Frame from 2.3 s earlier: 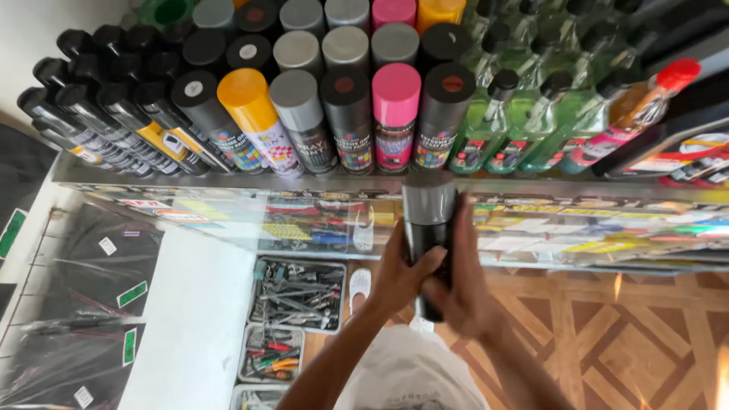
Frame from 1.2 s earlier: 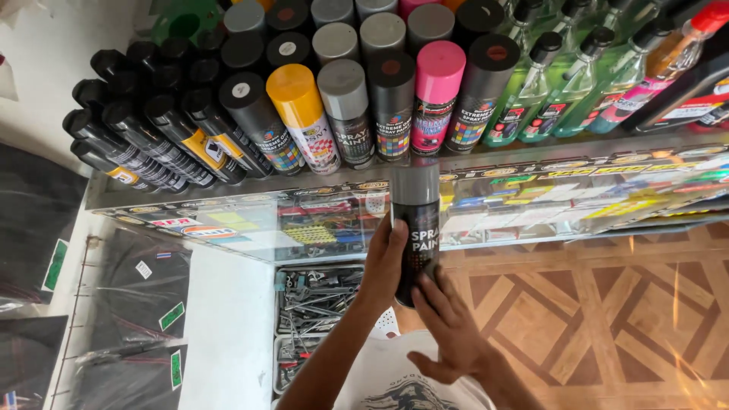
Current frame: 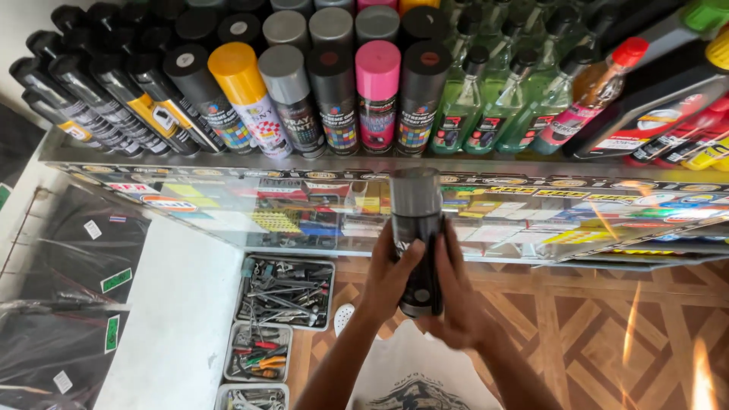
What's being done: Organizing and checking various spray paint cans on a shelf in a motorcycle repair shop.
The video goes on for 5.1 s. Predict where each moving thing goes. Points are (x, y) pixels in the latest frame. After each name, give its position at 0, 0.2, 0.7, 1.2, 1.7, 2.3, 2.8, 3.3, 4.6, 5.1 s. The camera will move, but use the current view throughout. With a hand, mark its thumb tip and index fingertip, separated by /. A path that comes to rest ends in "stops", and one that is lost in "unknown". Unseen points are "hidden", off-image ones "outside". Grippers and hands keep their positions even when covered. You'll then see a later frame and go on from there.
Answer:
black spray paint can with grey cap: (418, 241) (424, 231) (428, 230) (432, 238) (405, 234) (435, 231) (445, 228) (464, 228) (427, 222) (443, 221)
small dark wiping cloth: (445, 233) (425, 244) (451, 204) (456, 268) (460, 311) (458, 273) (469, 272) hidden hidden hidden
left hand: (421, 246)/(421, 219) (411, 229)/(417, 208) (423, 237)/(425, 211) (433, 253)/(434, 229) (397, 234)/(406, 212) (440, 244)/(430, 212) (472, 257)/(438, 220) (356, 251)/(353, 259) (433, 248)/(431, 223) (442, 241)/(438, 205)
right hand: (421, 310)/(438, 239) (405, 304)/(418, 227) (427, 280)/(433, 206) (428, 282)/(456, 210) (471, 320)/(457, 319) (424, 296)/(446, 247) (425, 286)/(466, 238) (438, 281)/(477, 239) (432, 284)/(455, 220) (440, 287)/(470, 221)

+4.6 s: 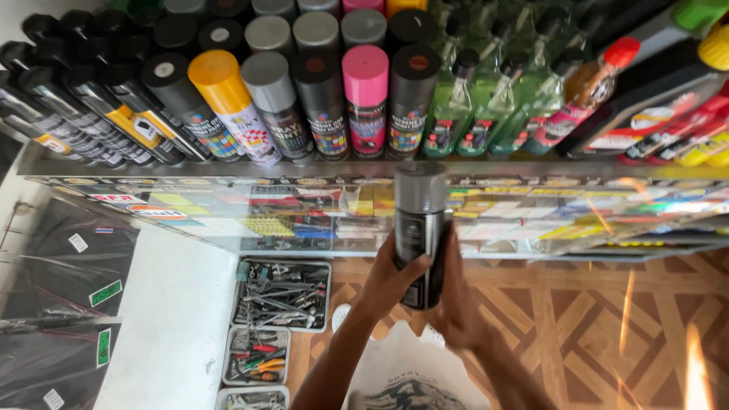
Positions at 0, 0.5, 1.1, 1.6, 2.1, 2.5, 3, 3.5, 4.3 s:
black spray paint can with grey cap: (419, 235) (436, 234) (440, 235) (412, 232) (357, 226) (361, 217) (399, 234) (430, 241) (413, 222)
small dark wiping cloth: hidden hidden hidden hidden (371, 282) (365, 222) hidden hidden (433, 290)
left hand: (426, 261)/(424, 234) (435, 254)/(431, 216) (442, 256)/(440, 226) (413, 247)/(415, 214) (360, 239)/(354, 202) (353, 229)/(364, 206) (395, 240)/(398, 211) (422, 248)/(431, 223) (418, 237)/(419, 211)
right hand: (424, 301)/(447, 234) (433, 304)/(464, 234) (430, 296)/(473, 218) (410, 309)/(440, 222) (361, 326)/(363, 267) (352, 269)/(361, 203) (385, 282)/(421, 200) (419, 286)/(458, 206) (416, 332)/(434, 265)

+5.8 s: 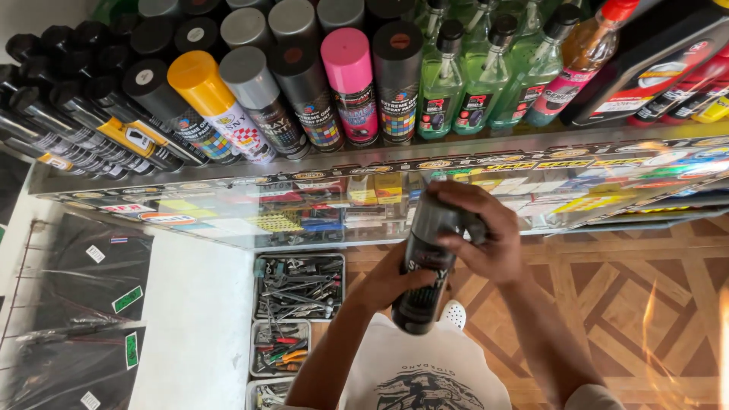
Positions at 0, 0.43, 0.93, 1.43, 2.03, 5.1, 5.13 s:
black spray paint can with grey cap: (428, 260) (399, 209) (397, 209) (390, 216) (316, 212) outside outside
small dark wiping cloth: (473, 228) (440, 262) (444, 270) (424, 285) (395, 257) outside outside
left hand: (440, 279)/(438, 247) (417, 229)/(402, 201) (420, 231)/(407, 202) (412, 239)/(396, 206) (337, 233)/(313, 205) outside outside
right hand: (436, 243)/(442, 197) (426, 275)/(443, 231) (444, 278)/(448, 284) (449, 294)/(406, 274) (407, 258)/(391, 240) outside outside

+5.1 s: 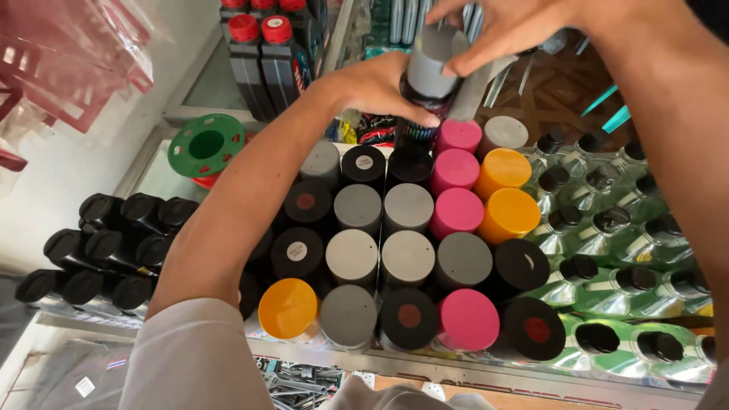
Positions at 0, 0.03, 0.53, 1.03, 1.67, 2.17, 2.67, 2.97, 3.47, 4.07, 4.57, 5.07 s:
black spray paint can with grey cap: (426, 91) (427, 93) (421, 128) (421, 136) (417, 144) (428, 137) (428, 137) (428, 137) (428, 137) hidden hidden hidden
spray paint can with pink cap: (466, 327) (466, 327) (466, 327) (466, 327) (466, 327) (466, 327) (466, 327) (466, 327) (471, 340) (470, 399) outside outside
small dark wiping cloth: (473, 89) (471, 91) (458, 134) (458, 142) (466, 105) (591, 215) outside outside outside outside outside outside
left hand: (423, 126)/(431, 88) (423, 128)/(430, 91) (420, 140)/(419, 126) (421, 139)/(413, 143) (418, 139)/(410, 141) (402, 116)/(389, 100) (474, 373)/(474, 332) outside/(537, 397) outside outside outside outside
right hand: (457, 76)/(436, 20) (457, 79)/(434, 26) (449, 131)/(420, 98) (442, 148)/(421, 126) (481, 88)/(468, 77) unknown

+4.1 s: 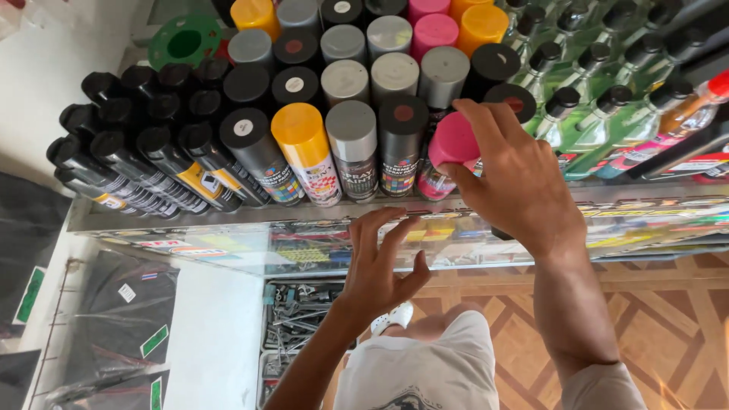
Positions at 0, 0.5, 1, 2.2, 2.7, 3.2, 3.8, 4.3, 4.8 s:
spray paint can with pink cap: (447, 157) (490, 163) (488, 206) (525, 236) (498, 234) (513, 231) (494, 234) (500, 235) (501, 242)
small dark wiping cloth: (501, 232) (558, 264) (618, 218) (581, 223) (545, 231) (550, 230) (517, 307) (521, 324) (528, 330)
left hand: (422, 255)/(418, 218) (489, 231)/(452, 154) (486, 248)/(486, 205) (530, 260)/(512, 227) (511, 263)/(501, 228) (510, 256)/(499, 224) (500, 248)/(500, 222) (494, 246)/(498, 225) (505, 256)/(513, 237)
right hand: (455, 166)/(461, 99) (498, 174)/(541, 86) (667, 194)/(675, 155) (542, 315)/(562, 219) (513, 305)/(533, 226) (523, 308)/(532, 235) (506, 352)/(506, 273) (517, 357)/(506, 295) (525, 355)/(513, 295)

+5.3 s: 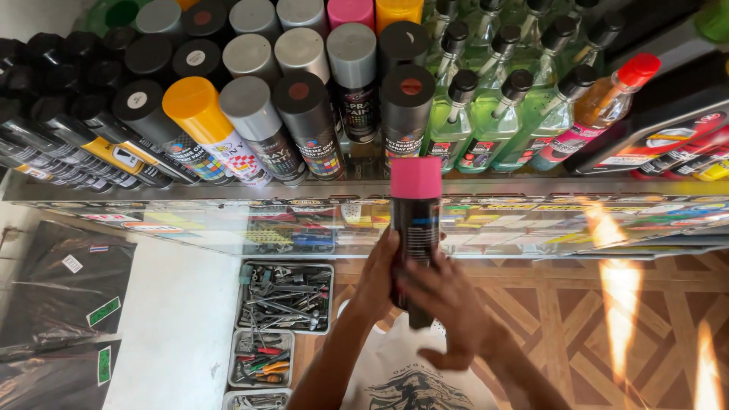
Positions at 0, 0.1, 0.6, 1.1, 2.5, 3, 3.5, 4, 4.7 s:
spray paint can with pink cap: (415, 233) (412, 234) (408, 239) (409, 242) (418, 239) (420, 243) (420, 253) (403, 228) (393, 232)
small dark wiping cloth: (420, 312) (420, 325) (416, 321) (418, 322) (420, 233) (439, 221) (453, 230) (449, 295) (456, 296)
left hand: (396, 238)/(420, 221) (402, 243)/(417, 220) (396, 242)/(409, 218) (385, 241)/(411, 224) (401, 236)/(411, 222) (406, 244)/(417, 223) (417, 263)/(426, 235) (434, 243)/(414, 200) (423, 257)/(403, 222)
right hand: (417, 343)/(404, 280) (421, 355)/(406, 297) (416, 348)/(404, 289) (416, 349)/(408, 289) (408, 305)/(412, 222) (422, 292)/(429, 210) (446, 301)/(444, 217) (484, 331)/(430, 255) (478, 296)/(456, 270)

